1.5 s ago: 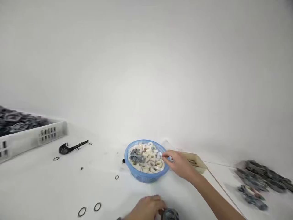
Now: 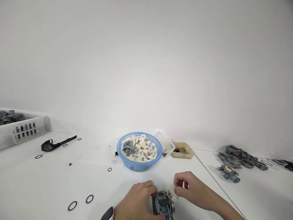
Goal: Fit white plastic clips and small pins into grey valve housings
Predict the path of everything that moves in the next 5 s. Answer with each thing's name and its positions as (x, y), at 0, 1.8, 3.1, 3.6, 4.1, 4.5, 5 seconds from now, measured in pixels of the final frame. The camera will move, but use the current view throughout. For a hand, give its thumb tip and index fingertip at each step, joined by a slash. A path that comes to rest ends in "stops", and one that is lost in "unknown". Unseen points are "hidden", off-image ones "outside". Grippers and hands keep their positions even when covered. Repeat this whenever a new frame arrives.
grey valve housing: (163, 205) (166, 198) (165, 205) (166, 206) (166, 205) stops
white plastic clip: (173, 191) hidden (162, 201) stops
small metal pin: hidden hidden hidden (168, 191) (167, 191) (169, 195) (169, 198)
left hand: outside/(157, 201) (161, 201)/(162, 194) (162, 208)/(167, 195) (164, 206)/(169, 196) (161, 206)/(167, 195) stops
right hand: (177, 188)/(178, 192) (158, 152)/(160, 149) (168, 186)/(171, 192) (169, 187)/(166, 188) (168, 190)/(165, 189) (172, 202)/(165, 190) (173, 203)/(169, 195)

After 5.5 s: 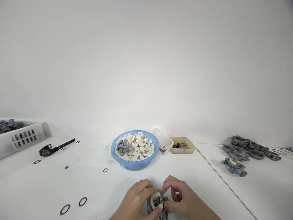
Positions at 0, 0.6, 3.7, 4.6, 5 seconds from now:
grey valve housing: (158, 205) (159, 206) hidden (243, 185) (243, 185)
grey valve housing: (123, 147) (123, 147) (129, 140) (158, 205) (156, 206)
white plastic clip: (155, 200) (155, 200) hidden (251, 183) (251, 183)
right hand: (167, 206)/(163, 197) (171, 217)/(162, 193) (129, 136)/(132, 132) (156, 193)/(149, 185) (153, 186)/(150, 180)

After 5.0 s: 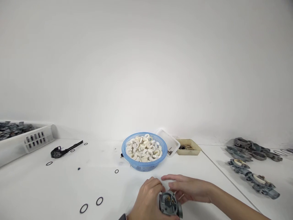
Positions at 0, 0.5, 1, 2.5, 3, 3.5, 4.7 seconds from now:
grey valve housing: (170, 204) (170, 199) (171, 196) (171, 204) (171, 201) (171, 201) (172, 206)
white plastic clip: hidden hidden (149, 142) (169, 202) stops
left hand: outside/(166, 196) (167, 201)/(164, 192) (165, 192)/(165, 188) outside/(168, 197) (170, 210)/(170, 195) (169, 212)/(169, 195) (172, 214)/(167, 197)
right hand: (168, 184)/(162, 179) (158, 145)/(153, 144) (149, 145)/(148, 140) (175, 150)/(174, 152) (166, 151)/(169, 151) (164, 149)/(167, 149) (175, 191)/(175, 193)

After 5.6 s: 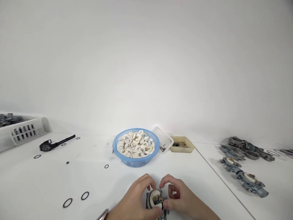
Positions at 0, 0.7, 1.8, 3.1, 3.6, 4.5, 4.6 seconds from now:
grey valve housing: (157, 203) (158, 203) (185, 202) hidden hidden hidden hidden
grey valve housing: hidden hidden hidden (59, 156) (70, 153) (125, 154) (161, 190)
white plastic clip: (155, 198) (155, 198) (184, 198) hidden hidden hidden hidden
left hand: (157, 210)/(155, 194) (158, 211)/(155, 194) (151, 178)/(150, 182) (124, 181)/(120, 181) (64, 160)/(77, 146) (119, 166)/(120, 142) (151, 203)/(151, 167)
right hand: (163, 205)/(161, 190) (164, 208)/(162, 198) outside/(180, 185) unknown

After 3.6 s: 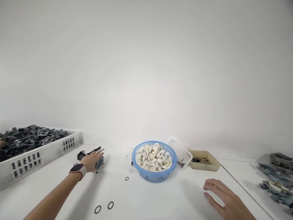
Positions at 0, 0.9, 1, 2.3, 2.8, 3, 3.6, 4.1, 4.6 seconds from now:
grey valve housing: (99, 163) (145, 166) (181, 206) (188, 217) outside outside outside outside outside
white plastic clip: hidden hidden hidden hidden (169, 170) (176, 189) (175, 198) (185, 219) (186, 219)
left hand: (95, 168)/(103, 156) (139, 177)/(139, 154) outside/(169, 182) (184, 219)/(177, 215) (175, 193)/(177, 198) (178, 195)/(184, 190) (179, 201)/(173, 204) outside/(187, 218) outside/(189, 208)
right hand: (206, 193)/(204, 190) (208, 193)/(207, 197) (209, 193)/(209, 198) (156, 154)/(156, 154) (172, 175)/(171, 174) (181, 193)/(175, 189) outside/(189, 203) outside/(194, 213) outside/(192, 211)

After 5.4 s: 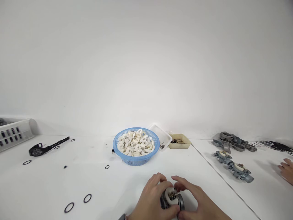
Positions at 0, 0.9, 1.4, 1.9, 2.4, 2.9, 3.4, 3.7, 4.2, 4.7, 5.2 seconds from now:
grey valve housing: (172, 201) (172, 197) (172, 192) (173, 192) (172, 199) stops
small metal pin: hidden hidden hidden hidden hidden (177, 181) (174, 187) (176, 187) (176, 188) (178, 196) (179, 197)
left hand: (174, 210)/(176, 191) (179, 212)/(175, 189) (175, 196)/(176, 188) (176, 196)/(176, 188) (176, 213)/(174, 189) (175, 208)/(174, 189) (174, 205)/(174, 191) (173, 205)/(174, 191) (174, 205)/(174, 191) (174, 206)/(173, 192) (173, 207)/(174, 192)
right hand: (182, 215)/(172, 178) (168, 143)/(163, 144) (158, 146)/(160, 145) unknown

